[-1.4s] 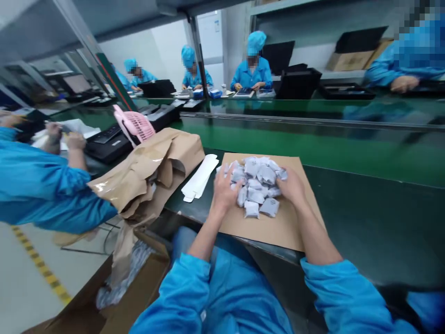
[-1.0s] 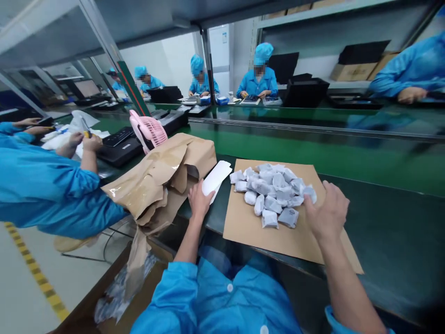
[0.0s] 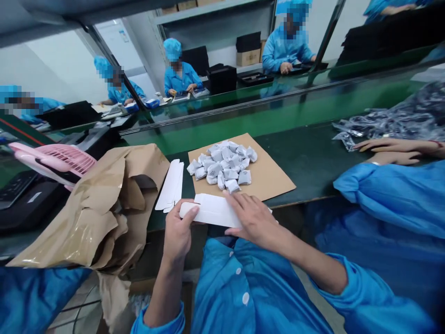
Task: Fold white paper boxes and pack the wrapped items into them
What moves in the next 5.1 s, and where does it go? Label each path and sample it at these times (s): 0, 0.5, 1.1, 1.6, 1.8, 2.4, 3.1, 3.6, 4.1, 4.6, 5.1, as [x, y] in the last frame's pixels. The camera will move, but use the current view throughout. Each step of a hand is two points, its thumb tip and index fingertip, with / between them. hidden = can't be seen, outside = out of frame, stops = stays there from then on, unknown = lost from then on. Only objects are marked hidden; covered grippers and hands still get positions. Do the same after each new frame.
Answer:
white paper box: [217, 211] [233, 208] [234, 170] [218, 194] [217, 198] [218, 205] [217, 204] [217, 206] [215, 208] [204, 206] [209, 208]
small wrapped item: [244, 177] [244, 177] [244, 177] [244, 177] [244, 177] [244, 177] [244, 177] [244, 177] [244, 177] [246, 181] [258, 173]
left hand: [197, 205]/[197, 204] [215, 204]/[219, 198] [195, 174]/[177, 158] [224, 189]/[204, 169] [224, 199]/[215, 177] [226, 204]/[217, 188] [225, 201]/[210, 184] [222, 201]/[215, 184] [218, 202]/[207, 189] [195, 200]/[188, 183] [208, 209]/[213, 194]
right hand: [231, 222]/[225, 191] [244, 211]/[231, 191] [243, 175]/[236, 158] [225, 180]/[221, 166] [219, 183]/[214, 177] [215, 179]/[216, 177] [215, 182]/[214, 182] [216, 193]/[211, 189] [216, 197]/[212, 190] [254, 179]/[244, 176] [255, 179]/[255, 168]

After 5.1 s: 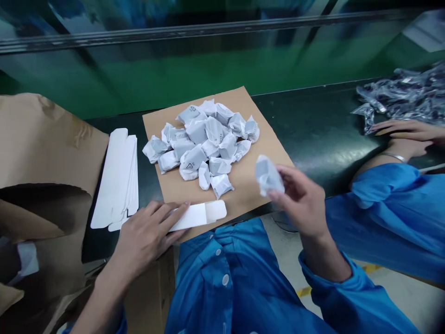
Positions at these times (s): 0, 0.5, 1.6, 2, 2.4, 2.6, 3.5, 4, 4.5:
white paper box: [184, 218] [196, 224] hidden hidden [296, 123] stops
white paper box: hidden [112, 179] [108, 172] [108, 172] [99, 184] [93, 183] [199, 224] [217, 234] [154, 247]
small wrapped item: [268, 176] [231, 208] hidden hidden hidden hidden hidden hidden hidden
left hand: [183, 225]/[190, 203] [203, 226]/[204, 208] [123, 192]/[99, 181] [117, 193]/[94, 183] [106, 199]/[73, 189] [129, 209]/[72, 203] [163, 233]/[175, 215] [171, 228]/[184, 226] [205, 257]/[100, 250]
right hand: [262, 188]/[263, 167] [237, 219]/[222, 203] unknown

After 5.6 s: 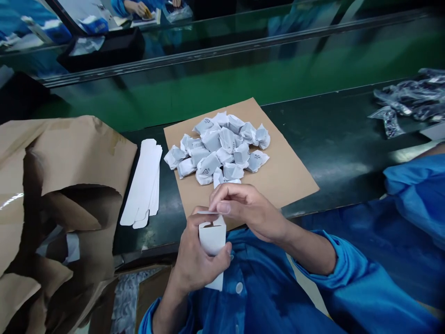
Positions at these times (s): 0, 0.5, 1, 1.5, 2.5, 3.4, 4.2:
white paper box: [213, 245] [213, 244] [215, 244] [196, 233] [210, 204] [216, 211] [215, 217]
small wrapped item: [234, 189] [234, 189] [234, 189] [234, 189] [274, 170] [242, 194] [240, 204]
left hand: [226, 241]/[215, 219] [226, 239]/[187, 205] [225, 239]/[206, 201] [199, 223]/[164, 203] [204, 216]/[200, 193] [217, 226]/[207, 199] [205, 220]/[202, 199]
right hand: [214, 208]/[214, 210] [211, 220]/[209, 215] [221, 233]/[212, 230] [215, 265]/[217, 192] [267, 183]/[272, 163] [247, 203]/[239, 190] [248, 224]/[224, 188]

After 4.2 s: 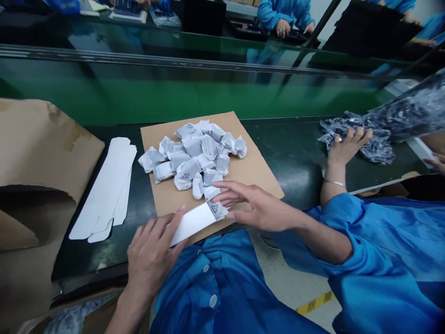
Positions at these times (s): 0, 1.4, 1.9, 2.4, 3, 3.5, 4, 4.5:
white paper box: [193, 223] [283, 182] [283, 182] hidden hidden hidden hidden hidden
white paper box: [104, 188] [103, 178] [107, 182] [145, 205] [191, 238] [203, 243] [210, 207] [173, 225]
left hand: [182, 226]/[179, 203] [108, 206]/[81, 197] [98, 213]/[89, 206] [139, 273]/[108, 250] [158, 245]/[169, 234] [173, 245]/[182, 232] [120, 264]/[100, 242] [190, 217]/[157, 188]
right hand: [225, 228]/[204, 192] [247, 153]/[245, 150] [124, 229]/[119, 218] [149, 224]/[145, 225] [199, 243]/[183, 216] [209, 247]/[194, 219] [232, 209]/[223, 192] [192, 249]/[189, 201]

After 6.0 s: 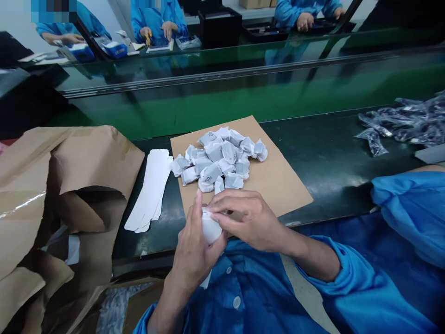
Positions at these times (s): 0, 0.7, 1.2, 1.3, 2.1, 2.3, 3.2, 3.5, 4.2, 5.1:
white paper box: [210, 234] [190, 217] [199, 214] [200, 216] [208, 222] [214, 225] [244, 205] [262, 196] [315, 171] [315, 171]
white paper box: hidden hidden hidden hidden hidden [149, 190] [149, 190] [153, 181] [216, 238] [225, 232]
small wrapped item: [234, 199] [234, 199] [232, 195] [237, 200] [246, 204] [246, 213] hidden hidden hidden hidden
left hand: [221, 226]/[197, 190] [163, 199]/[153, 192] [189, 227]/[194, 204] [191, 225]/[195, 204] [203, 229]/[198, 213] [207, 233]/[204, 217] [204, 224]/[189, 203] [154, 200]/[141, 190] [176, 238]/[163, 211] [188, 231]/[197, 228]
right hand: [214, 213]/[205, 214] [245, 184]/[238, 176] [233, 206]/[235, 194] [240, 208]/[237, 196] [246, 213]/[248, 197] [255, 220]/[239, 207] [261, 198]/[255, 186] unknown

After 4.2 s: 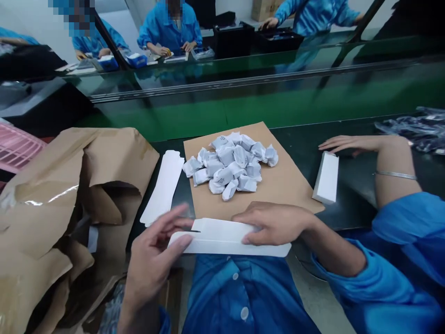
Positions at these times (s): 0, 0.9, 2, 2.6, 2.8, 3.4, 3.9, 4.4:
white paper box: [228, 238] [236, 233] [223, 232] [231, 231] [234, 239] [228, 238] [228, 244] [202, 218]
left hand: [191, 234]/[178, 208] [200, 229]/[209, 227] [236, 230]/[221, 211] [239, 235]/[225, 210] [240, 237]/[232, 219] [236, 234]/[218, 201] [236, 238]/[219, 204] [184, 206]/[167, 195]
right hand: [239, 238]/[234, 235] [248, 231]/[235, 218] [252, 201]/[242, 192] [235, 219]/[232, 207] [240, 230]/[236, 223] [231, 228]/[227, 225] [224, 234]/[217, 222] [248, 196]/[246, 181]

